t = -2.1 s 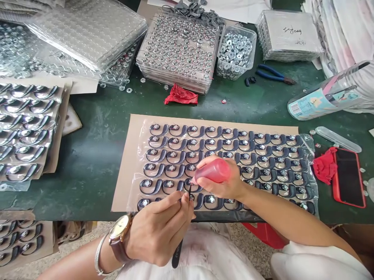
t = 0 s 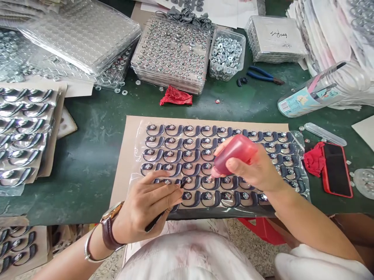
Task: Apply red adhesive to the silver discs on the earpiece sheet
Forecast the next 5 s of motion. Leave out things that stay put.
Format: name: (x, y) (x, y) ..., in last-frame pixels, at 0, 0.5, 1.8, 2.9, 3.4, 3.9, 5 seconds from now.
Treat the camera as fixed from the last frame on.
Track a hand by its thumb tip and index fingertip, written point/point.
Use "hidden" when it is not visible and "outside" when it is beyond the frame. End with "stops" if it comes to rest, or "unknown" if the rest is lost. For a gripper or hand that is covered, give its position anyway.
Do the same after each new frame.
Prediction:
red glue squeeze bottle: (234, 155) (216, 143) (209, 149) (214, 141) (207, 136) (206, 135) (210, 133)
black tweezers: (163, 210) (175, 206) (177, 202) (166, 182) (175, 178) (179, 179) (173, 175)
left hand: (171, 199)/(188, 196) (178, 199)/(189, 190) (180, 195)/(189, 186) (173, 178)/(187, 174) (176, 176)/(189, 168) (179, 179)/(190, 170) (172, 172)/(188, 164)
right hand: (224, 163)/(217, 155) (200, 152)/(203, 151) (194, 154)/(198, 153) (200, 150)/(201, 152) (192, 142)/(194, 139) (191, 141)/(194, 139) (196, 135)/(197, 142)

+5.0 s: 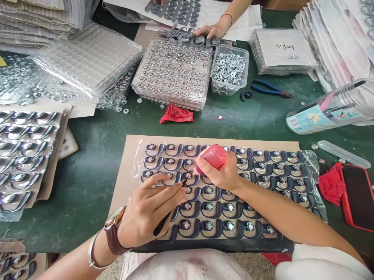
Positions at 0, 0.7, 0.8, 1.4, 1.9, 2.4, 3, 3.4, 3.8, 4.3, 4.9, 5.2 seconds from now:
red glue squeeze bottle: (212, 159) (215, 142) (213, 143) (208, 145) (208, 143) (213, 143) (210, 145) (214, 125) (207, 132) (208, 130) (208, 129) (212, 127)
black tweezers: (170, 208) (170, 197) (172, 195) (179, 194) (178, 194) (173, 190) (164, 175) (174, 176) (182, 170) (183, 166) (181, 172) (175, 173)
left hand: (170, 204)/(187, 195) (171, 194)/(188, 184) (171, 192)/(189, 181) (177, 193)/(192, 182) (176, 193)/(191, 181) (173, 186)/(190, 177) (176, 171)/(186, 168) (172, 174)/(189, 165) (180, 172)/(191, 166) (180, 173)/(193, 165) (181, 172)/(192, 165) (174, 170)/(191, 162)
right hand: (196, 161)/(198, 167) (197, 149)/(201, 149) (197, 147)/(201, 147) (193, 150)/(195, 150) (194, 146)/(196, 149) (198, 143)/(200, 155) (197, 149)/(199, 152) (199, 127)/(202, 132) (193, 136)/(195, 135) (194, 132)/(196, 134) (194, 129)/(196, 135) (198, 126)/(201, 140)

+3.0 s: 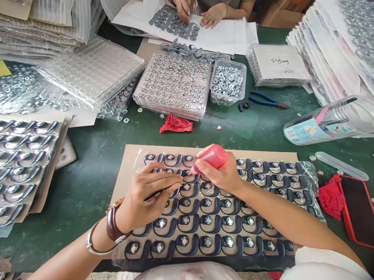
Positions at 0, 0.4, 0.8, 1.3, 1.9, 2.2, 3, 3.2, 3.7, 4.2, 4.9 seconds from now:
red glue squeeze bottle: (210, 159) (214, 139) (207, 144) (208, 143) (208, 141) (212, 140) (217, 136) (233, 132) (231, 144) (232, 143) (231, 140)
black tweezers: (164, 189) (173, 190) (182, 183) (183, 179) (181, 185) (175, 187) (162, 176) (177, 182) (207, 173) (207, 172) (197, 185)
left hand: (175, 185)/(186, 182) (172, 187)/(189, 178) (179, 186)/(191, 179) (180, 186)/(192, 178) (180, 186)/(192, 178) (173, 183)/(191, 174) (176, 168)/(186, 167) (180, 177)/(196, 172) (205, 184)/(215, 176) (204, 180)/(215, 173) (195, 178)/(211, 171)
right hand: (197, 163)/(199, 165) (199, 141)/(203, 145) (193, 148)/(195, 147) (194, 144)/(196, 145) (194, 142)/(196, 146) (198, 139)/(201, 152) (204, 138)/(205, 146) (218, 138)/(222, 144) (218, 146)/(217, 150) (220, 142)/(219, 146) (219, 139)/(219, 150)

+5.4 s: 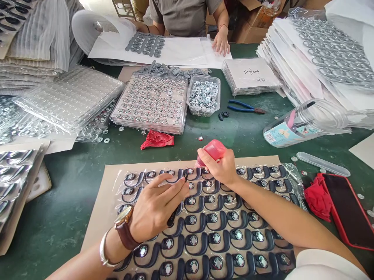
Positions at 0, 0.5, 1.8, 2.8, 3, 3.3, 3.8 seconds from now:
red glue squeeze bottle: (211, 152) (210, 154) (209, 174) (211, 169) (214, 168) (214, 169) (214, 172)
black tweezers: (176, 205) (173, 199) (185, 210) (184, 212) (177, 227) (175, 221) (174, 219)
left hand: (177, 198)/(191, 188) (175, 192)/(191, 187) (182, 225)/(194, 212) (178, 227)/(193, 212) (176, 221)/(192, 210) (175, 217)/(193, 208) (176, 214)/(192, 208)
right hand: (199, 152)/(202, 162) (198, 154)/(200, 165) (195, 177)/(197, 181) (197, 169)/(200, 177) (200, 167)/(203, 180) (201, 167)/(204, 181) (200, 171)/(203, 181)

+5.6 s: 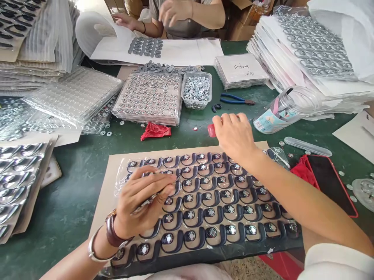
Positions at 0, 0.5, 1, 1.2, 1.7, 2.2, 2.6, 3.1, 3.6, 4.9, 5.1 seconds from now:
red glue squeeze bottle: (214, 130) (209, 125) (209, 125) (209, 125) (209, 125) (209, 125) (210, 131) (210, 141) (200, 163) (201, 163) (203, 162)
black tweezers: (155, 195) (95, 235) (164, 184) (172, 177) (179, 173) (177, 173) (161, 181) (172, 218) (180, 215) (182, 210) (180, 215)
crumpled red cloth: (304, 171) (304, 171) (297, 170) (272, 164) (195, 172) (186, 172) (181, 134) stops
left hand: (167, 187)/(178, 184) (116, 208)/(127, 203) (164, 183)/(174, 174) (171, 175)/(178, 168) (180, 175)/(182, 169) (182, 175)/(182, 170) (164, 188)/(170, 173) (171, 221)/(183, 202) (181, 217)/(190, 203) (185, 216)/(191, 204) (185, 215)/(191, 203)
right hand: (210, 128)/(210, 132) (165, 139)/(166, 142) (306, 157)/(304, 159) (275, 149)/(269, 147) (192, 172)/(194, 170) (188, 152)/(186, 154) (194, 131)/(185, 126) (199, 141)/(200, 148) (188, 170)/(192, 169) stops

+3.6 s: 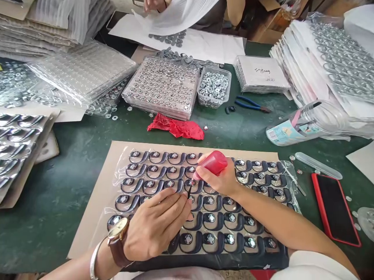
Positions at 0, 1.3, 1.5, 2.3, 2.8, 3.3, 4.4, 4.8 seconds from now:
red glue squeeze bottle: (211, 165) (213, 165) (214, 164) (214, 166) (203, 169) (215, 185) (214, 184) (218, 182)
black tweezers: (182, 216) (184, 211) (183, 216) (174, 211) (164, 204) (175, 249) (180, 251) (176, 245)
left hand: (183, 219)/(193, 206) (187, 219)/(194, 206) (188, 218)/(195, 206) (177, 205)/(192, 199) (179, 194)/(188, 195) (182, 240)/(191, 227) (186, 247)/(193, 233) (183, 236)/(193, 227)
right hand: (197, 170)/(199, 170) (196, 169)/(200, 171) (197, 168)/(200, 169) (197, 170)/(200, 174) (185, 180)/(196, 175) (198, 192)/(204, 194) (197, 187)/(201, 188) (200, 185)/(203, 190)

